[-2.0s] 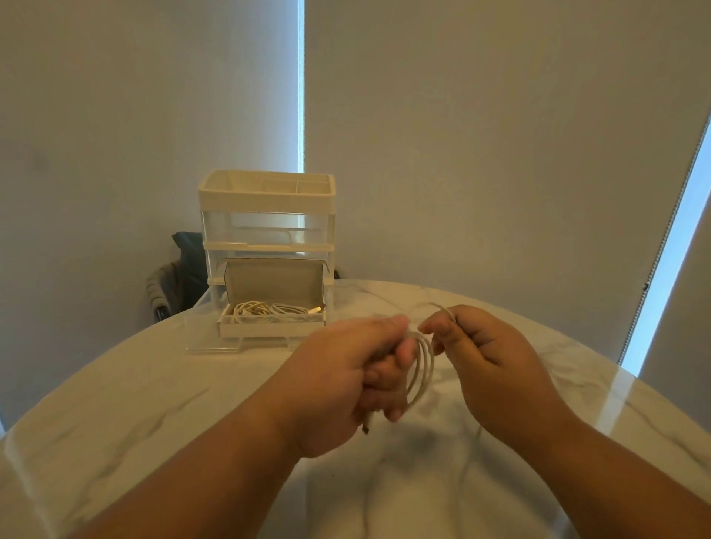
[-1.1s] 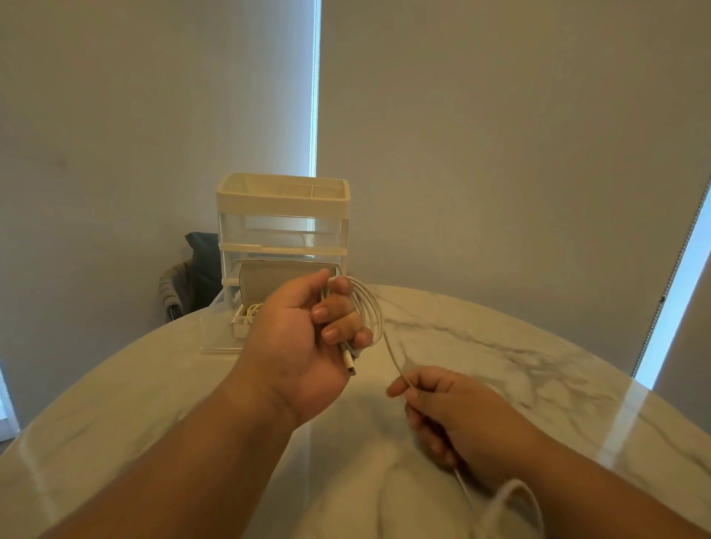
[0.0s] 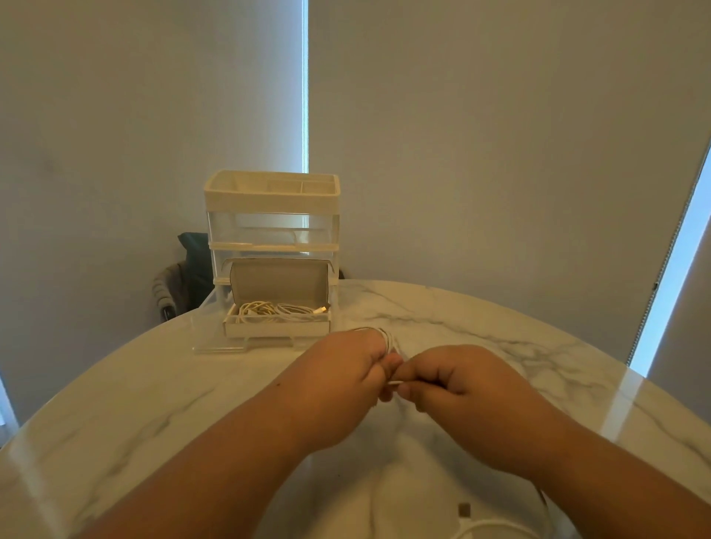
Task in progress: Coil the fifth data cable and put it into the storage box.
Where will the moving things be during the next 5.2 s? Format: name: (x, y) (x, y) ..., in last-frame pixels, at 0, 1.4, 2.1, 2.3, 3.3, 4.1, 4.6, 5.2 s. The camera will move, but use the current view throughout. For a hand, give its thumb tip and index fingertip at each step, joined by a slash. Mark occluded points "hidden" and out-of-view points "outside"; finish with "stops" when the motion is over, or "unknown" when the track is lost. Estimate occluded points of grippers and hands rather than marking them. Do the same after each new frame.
white data cable: (383, 353) (365, 346) (395, 342) (379, 333) (395, 358) (390, 370) (398, 391) (381, 372)
left hand: (400, 350)/(392, 378) (373, 342)/(358, 381) (375, 290)/(386, 326) (364, 290)/(386, 302) (390, 319)/(408, 333) (399, 311)/(450, 347) (399, 313)/(411, 331) (385, 339)/(426, 357)
right hand: (394, 383)/(388, 405) (444, 346)/(417, 324) (414, 348)/(395, 369) (391, 357)/(375, 375) (401, 343)/(385, 364) (408, 353)/(379, 350) (403, 340)/(380, 363) (402, 363)/(375, 368)

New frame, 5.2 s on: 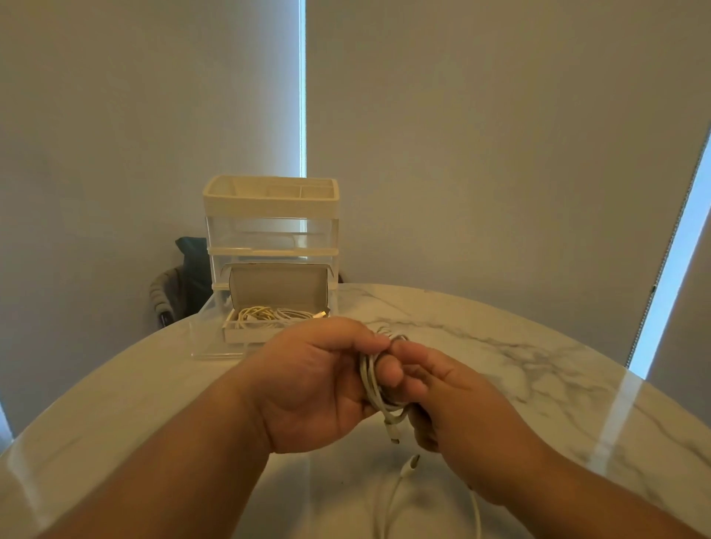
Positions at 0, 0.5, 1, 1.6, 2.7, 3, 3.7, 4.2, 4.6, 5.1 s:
white data cable: (383, 378) (385, 347) (348, 334) (369, 335) (391, 374) (410, 380) (414, 383) (412, 369) (419, 364) (415, 351)
left hand: (388, 345)/(430, 363) (361, 289)/(391, 316) (342, 285)/(368, 289) (397, 352)/(391, 363) (401, 396)/(379, 405) (429, 382)/(410, 417) (398, 336)/(399, 367) (400, 317)/(416, 342) (402, 310)/(437, 344) (415, 336)/(433, 332)
right hand: (404, 369)/(377, 374) (403, 348)/(388, 394) (366, 440)/(346, 399) (376, 418)/(369, 417) (442, 323)/(434, 338) (439, 331)/(428, 332) (415, 348)/(404, 357) (410, 340)/(387, 350) (429, 333)/(406, 333) (438, 319)/(411, 326)

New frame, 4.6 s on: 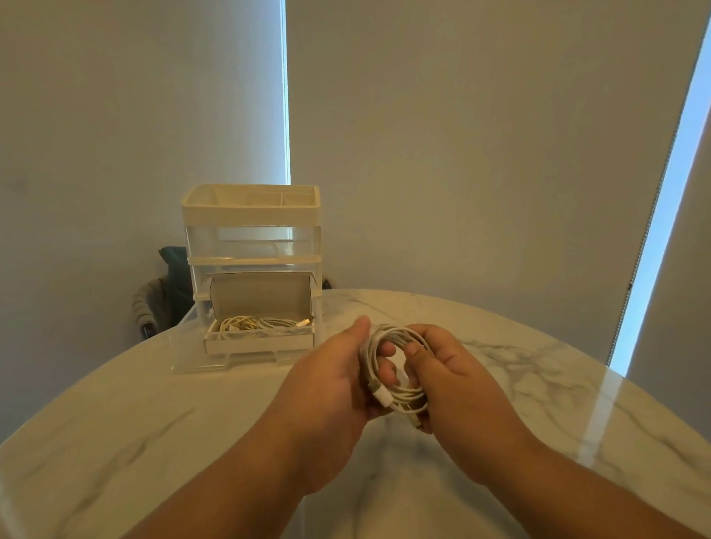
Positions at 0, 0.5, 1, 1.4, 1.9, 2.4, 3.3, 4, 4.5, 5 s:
white data cable: (397, 370) (392, 358) (379, 363) (385, 369) (383, 365) (389, 398) (381, 368) (375, 365) (391, 385) (394, 389)
left hand: (377, 317)/(413, 350) (391, 343)/(409, 338) (361, 335)/(375, 331) (359, 342)/(408, 353) (352, 337)/(355, 334) (382, 356)/(389, 352) (364, 351)/(379, 367) (362, 348)/(367, 363) (374, 342)/(395, 380) (366, 336)/(381, 361)
right hand: (407, 339)/(383, 340) (414, 325)/(387, 333) (390, 347)/(373, 338) (400, 346)/(374, 346) (401, 344)/(377, 345) (389, 361)/(367, 371) (406, 355)/(385, 343) (400, 350)/(398, 331) (406, 359)/(389, 320) (416, 335)/(399, 325)

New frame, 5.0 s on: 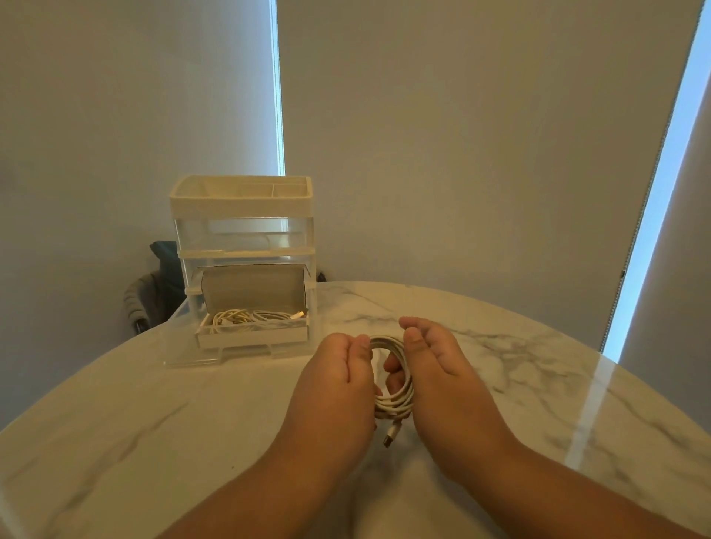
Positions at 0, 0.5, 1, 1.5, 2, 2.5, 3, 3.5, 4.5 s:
white data cable: (389, 379) (399, 377) (391, 369) (381, 363) (387, 368) (390, 378) (386, 381) (388, 383) (375, 378)
left hand: (360, 326)/(375, 352) (369, 333)/(383, 353) (358, 326)/(375, 342) (347, 321)/(363, 338) (356, 327)/(371, 342) (379, 357)/(391, 356) (376, 336)/(380, 355) (381, 335)/(378, 358) (364, 331)/(359, 356)
right hand: (411, 325)/(393, 315) (409, 333)/(376, 349) (410, 345)/(395, 352) (407, 325)/(392, 327) (392, 358)/(388, 325) (396, 357)/(391, 328) (405, 351)/(390, 341) (400, 352)/(384, 355) (378, 371)/(387, 347)

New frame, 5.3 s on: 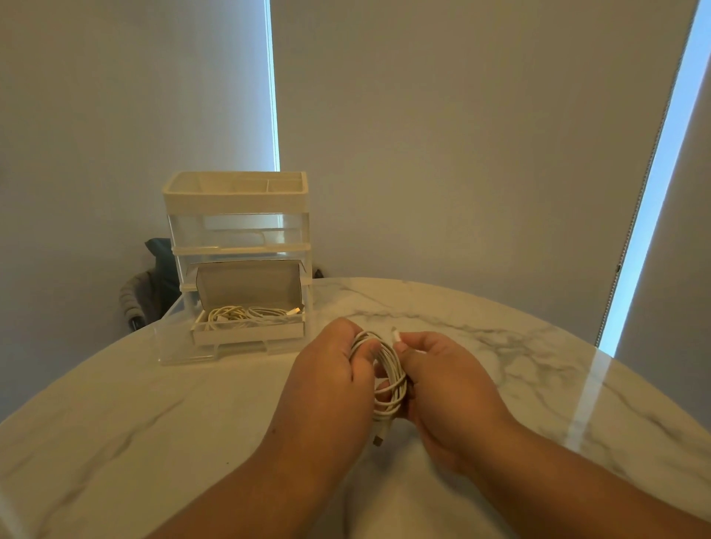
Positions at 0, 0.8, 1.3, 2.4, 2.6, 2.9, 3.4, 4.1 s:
white data cable: (381, 374) (385, 375) (383, 370) (403, 401) (372, 357) (364, 353) (365, 354) (375, 362)
left hand: (368, 331)/(374, 351) (373, 331)/(388, 330) (363, 322)/(382, 312) (394, 334)/(411, 343) (357, 309)/(372, 326) (352, 302)/(361, 317) (334, 301)/(353, 317) (362, 316)/(359, 288)
right hand: (396, 344)/(385, 343) (380, 384)/(368, 377) (373, 344)/(382, 319) (386, 378)/(383, 314) (400, 353)/(388, 326) (399, 348)/(387, 336) (395, 361)/(375, 352) (386, 335)/(360, 318)

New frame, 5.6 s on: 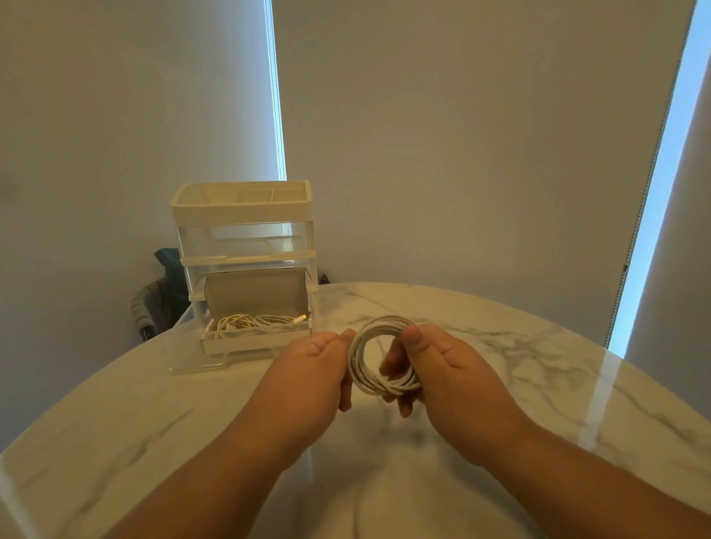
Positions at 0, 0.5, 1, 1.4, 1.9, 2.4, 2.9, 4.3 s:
white data cable: (383, 357) (374, 357) (387, 363) (391, 380) (388, 408) (390, 388) (399, 373) (388, 360)
left hand: (347, 325)/(361, 374) (322, 319)/(323, 362) (365, 349)/(384, 364) (371, 362)/(386, 374) (378, 366)/(386, 391) (374, 363)/(355, 378) (357, 349)/(359, 358) (364, 366)/(377, 315)
right hand: (410, 321)/(384, 358) (396, 334)/(373, 349) (400, 345)/(380, 360) (402, 332)/(390, 335) (391, 345)/(369, 379) (405, 343)/(389, 349) (416, 343)/(397, 360) (367, 381)/(392, 306)

